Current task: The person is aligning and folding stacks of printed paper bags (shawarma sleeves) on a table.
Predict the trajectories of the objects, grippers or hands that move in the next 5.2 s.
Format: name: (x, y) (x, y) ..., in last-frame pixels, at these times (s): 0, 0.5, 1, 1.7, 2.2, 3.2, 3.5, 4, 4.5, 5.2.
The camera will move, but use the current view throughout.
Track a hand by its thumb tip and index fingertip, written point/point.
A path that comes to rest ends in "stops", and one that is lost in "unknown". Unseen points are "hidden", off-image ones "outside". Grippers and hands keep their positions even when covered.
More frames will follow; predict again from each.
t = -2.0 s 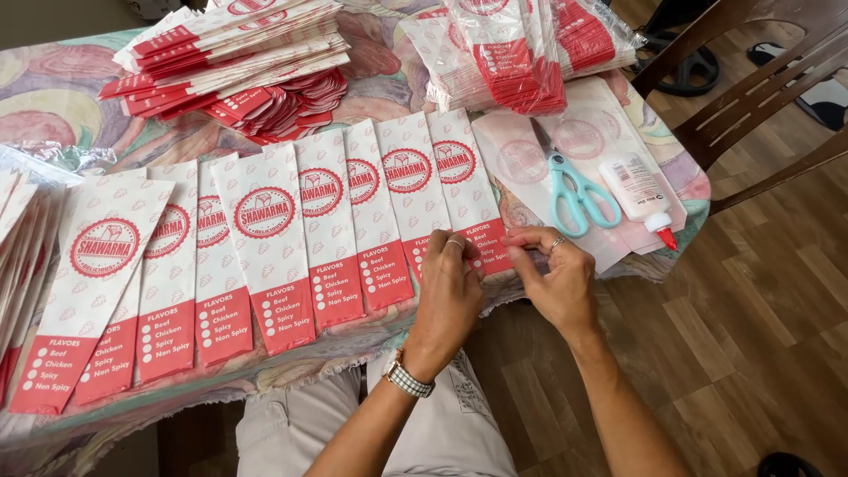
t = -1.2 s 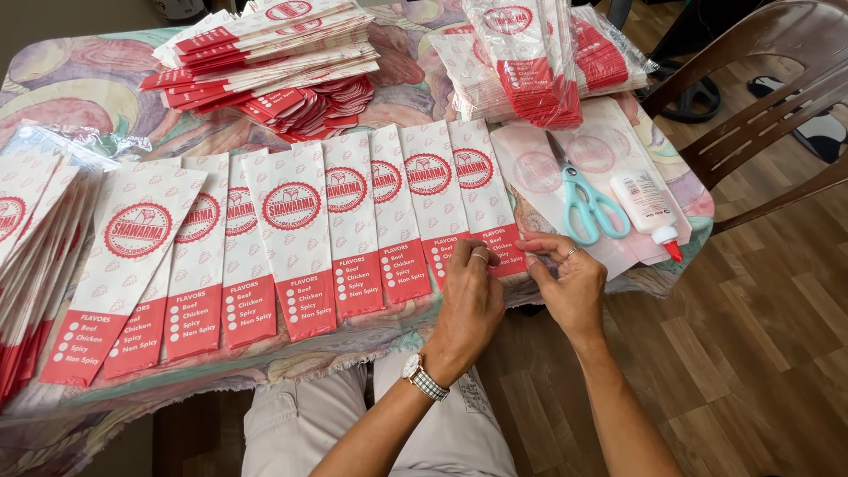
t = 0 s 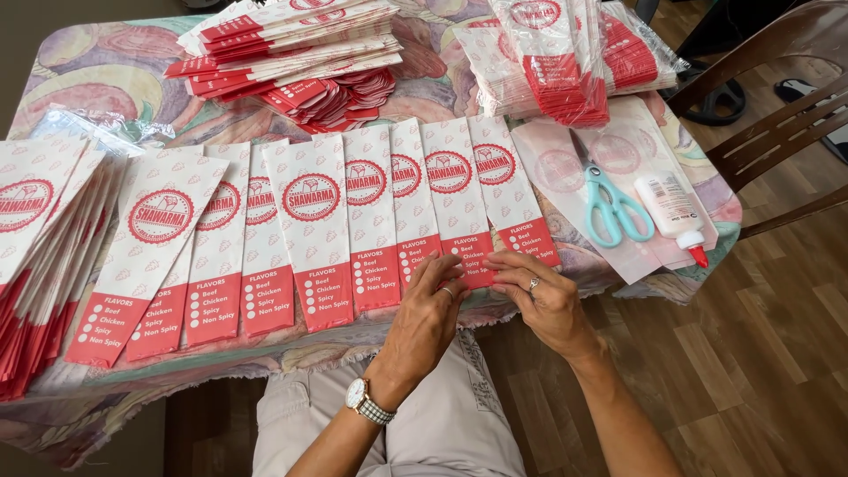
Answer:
left hand: (470, 289)/(467, 292) (463, 283)/(454, 287) (454, 287)/(459, 275) (435, 301)/(445, 291) (419, 303)/(420, 293) (413, 291)/(405, 294) (413, 293)/(404, 287) (425, 288)/(411, 284) (385, 319)/(408, 307) (373, 314)/(373, 304)
right hand: (493, 280)/(487, 280) (485, 274)/(498, 278) (490, 270)/(491, 266) (521, 266)/(493, 254) (440, 293)/(433, 291) (435, 286)/(452, 284) (436, 284)/(440, 277) (442, 284)/(437, 278) (461, 276)/(446, 263) (397, 309)/(392, 298)

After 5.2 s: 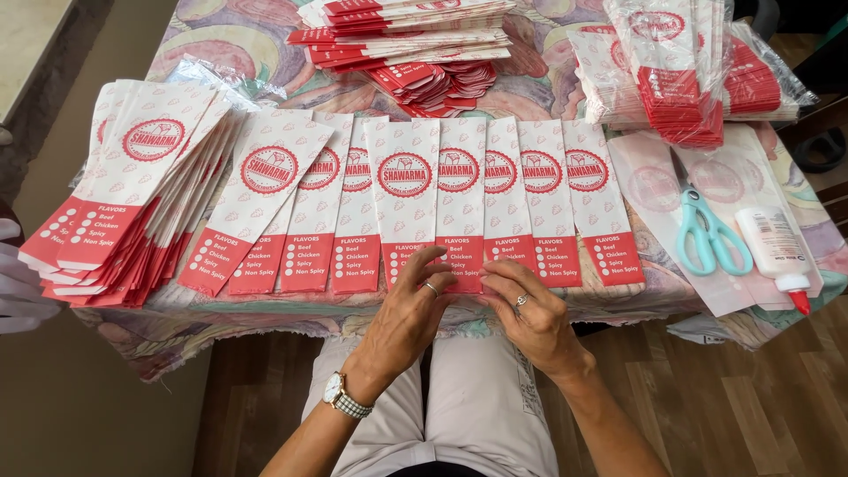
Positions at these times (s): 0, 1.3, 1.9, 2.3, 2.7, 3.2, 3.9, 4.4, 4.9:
left hand: (452, 294)/(455, 284) (450, 287)/(445, 279) (455, 279)/(447, 266) (436, 297)/(455, 267) (403, 303)/(411, 281) (391, 294)/(393, 290) (397, 285)/(390, 292) (395, 278)/(388, 272) (388, 279)/(389, 269)
right hand: (478, 293)/(475, 281) (476, 282)/(486, 283) (467, 277)/(479, 272) (483, 275)/(475, 272) (473, 282)/(448, 278) (420, 295)/(418, 288) (419, 282)/(426, 289) (422, 283)/(425, 283) (430, 286)/(427, 282)

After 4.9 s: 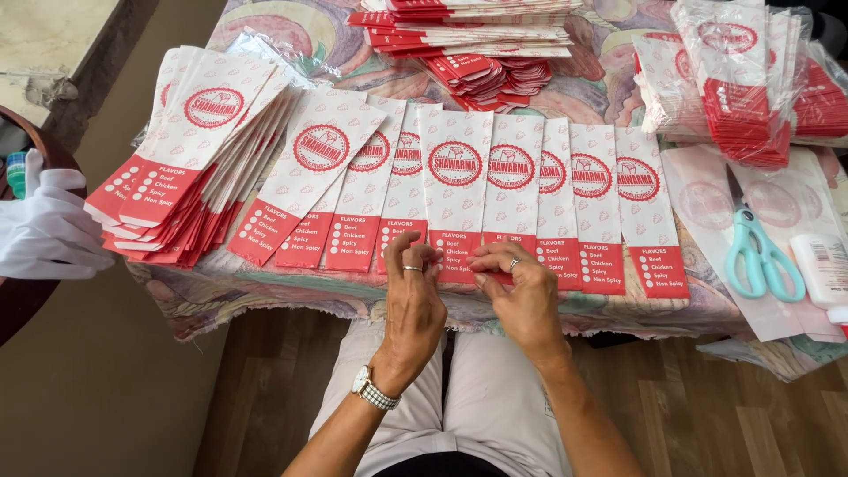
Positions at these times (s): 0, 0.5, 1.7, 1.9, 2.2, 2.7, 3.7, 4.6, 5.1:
red and white shawarma paper bag: (405, 189) (405, 189) (401, 195) (400, 196) (402, 194) (402, 196) (385, 197) stops
left hand: (434, 264)/(437, 255) (374, 285)/(384, 262) (380, 277)/(383, 278) (382, 272)/(383, 276) (387, 267)/(381, 276) (393, 264)/(376, 253) (327, 280)/(320, 255) (325, 279)/(339, 279) (332, 274)/(337, 271)
right hand: (474, 276)/(472, 271) (458, 270)/(445, 259) (413, 281)/(411, 279) (414, 272)/(416, 277) (412, 268)/(421, 275) (413, 272)/(419, 267) (432, 270)/(429, 260) (364, 279)/(356, 280) (361, 272)/(366, 271)

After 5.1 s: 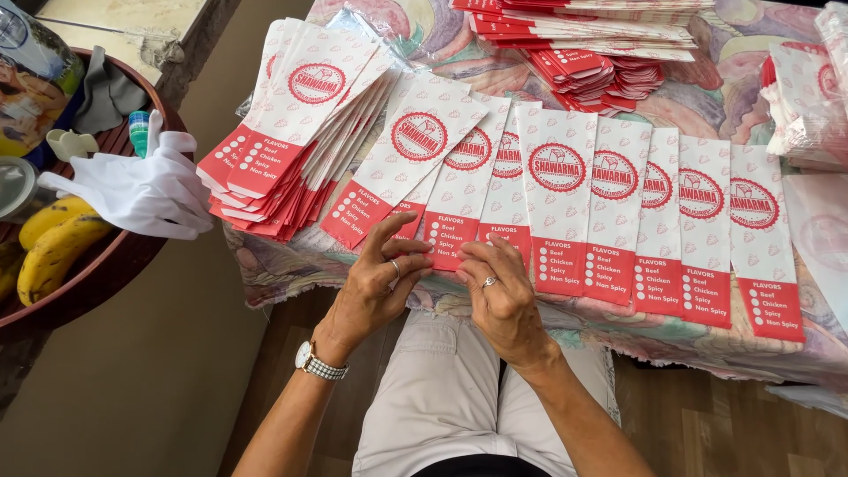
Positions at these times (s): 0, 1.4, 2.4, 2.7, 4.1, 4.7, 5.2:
red and white shawarma paper bag: (460, 183) (461, 187) (478, 190) stops
left hand: (428, 267)/(433, 265) (434, 250)/(419, 235) (451, 266)/(436, 235) (408, 280)/(396, 240) (400, 249)/(391, 251) (397, 245)/(382, 236) (377, 248)/(397, 238)
right hand: (459, 269)/(462, 268) (445, 262)/(464, 256) (489, 271)/(477, 250) (415, 273)/(410, 254) (429, 258)/(439, 263) (424, 254)/(436, 250) (439, 264)/(438, 251)

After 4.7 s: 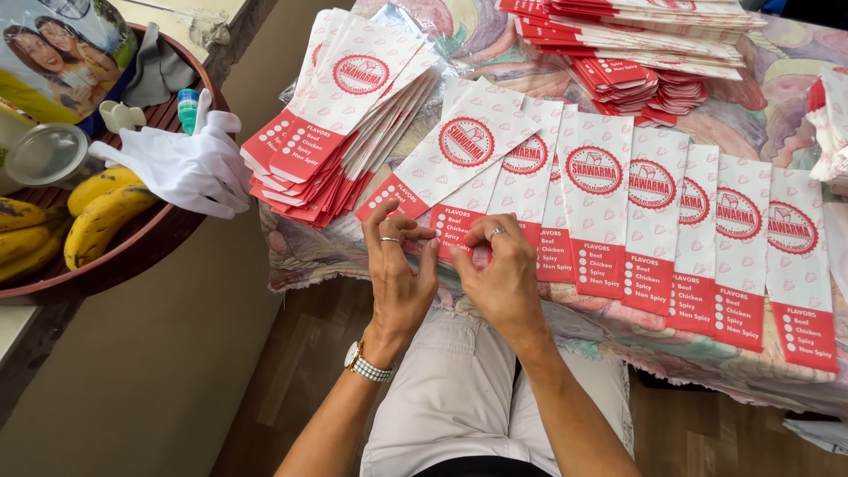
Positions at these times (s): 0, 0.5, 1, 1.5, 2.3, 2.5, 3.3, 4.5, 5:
red and white shawarma paper bag: (477, 191) (477, 189) (494, 189) stops
left hand: (431, 239)/(418, 228) (411, 241)/(433, 232) (461, 262)/(432, 212) (410, 222)/(427, 207) (391, 276)/(419, 223) (403, 256)/(410, 239) (408, 240)/(398, 241) (399, 234)/(390, 212) (406, 234)/(389, 210)
right hand: (455, 250)/(469, 247) (469, 262)/(470, 248) (487, 266)/(466, 243) (478, 259)/(449, 236) (424, 265)/(431, 237) (429, 264)/(430, 247) (430, 245)/(439, 254) (434, 248)/(437, 233) (438, 252)/(439, 230)

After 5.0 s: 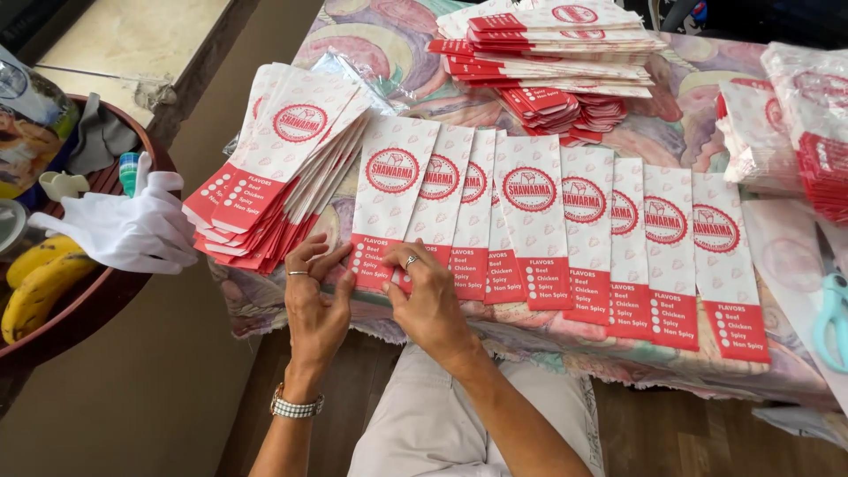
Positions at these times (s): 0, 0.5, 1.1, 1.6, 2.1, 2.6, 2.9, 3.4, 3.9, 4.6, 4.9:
red and white shawarma paper bag: (725, 265) (725, 265) (663, 235) hidden hidden hidden hidden hidden hidden hidden hidden
red and white shawarma paper bag: (386, 203) (409, 188) (471, 204) (550, 231) (583, 239) (599, 240) (640, 172) (547, 172) (529, 209) (531, 194) (578, 216)
left hand: (349, 272)/(330, 251) (368, 220)/(366, 213) (514, 207)/(467, 167) (581, 225)/(534, 178) (604, 225)/(562, 186) (610, 210)/(554, 192) (574, 164)/(525, 188) (510, 160)/(525, 148) (523, 198)/(502, 179) (543, 213)/(520, 172) (501, 220)/(486, 186)
right hand: (385, 286)/(381, 265) (438, 287)/(441, 256) (596, 274)/(642, 238) (585, 251)/(636, 219) (593, 250)/(670, 227) (585, 245)/(606, 209) (625, 192)/(657, 134) (623, 182)/(594, 154) (646, 313)/(681, 233) (608, 310)/(667, 227) (637, 272)/(681, 245)

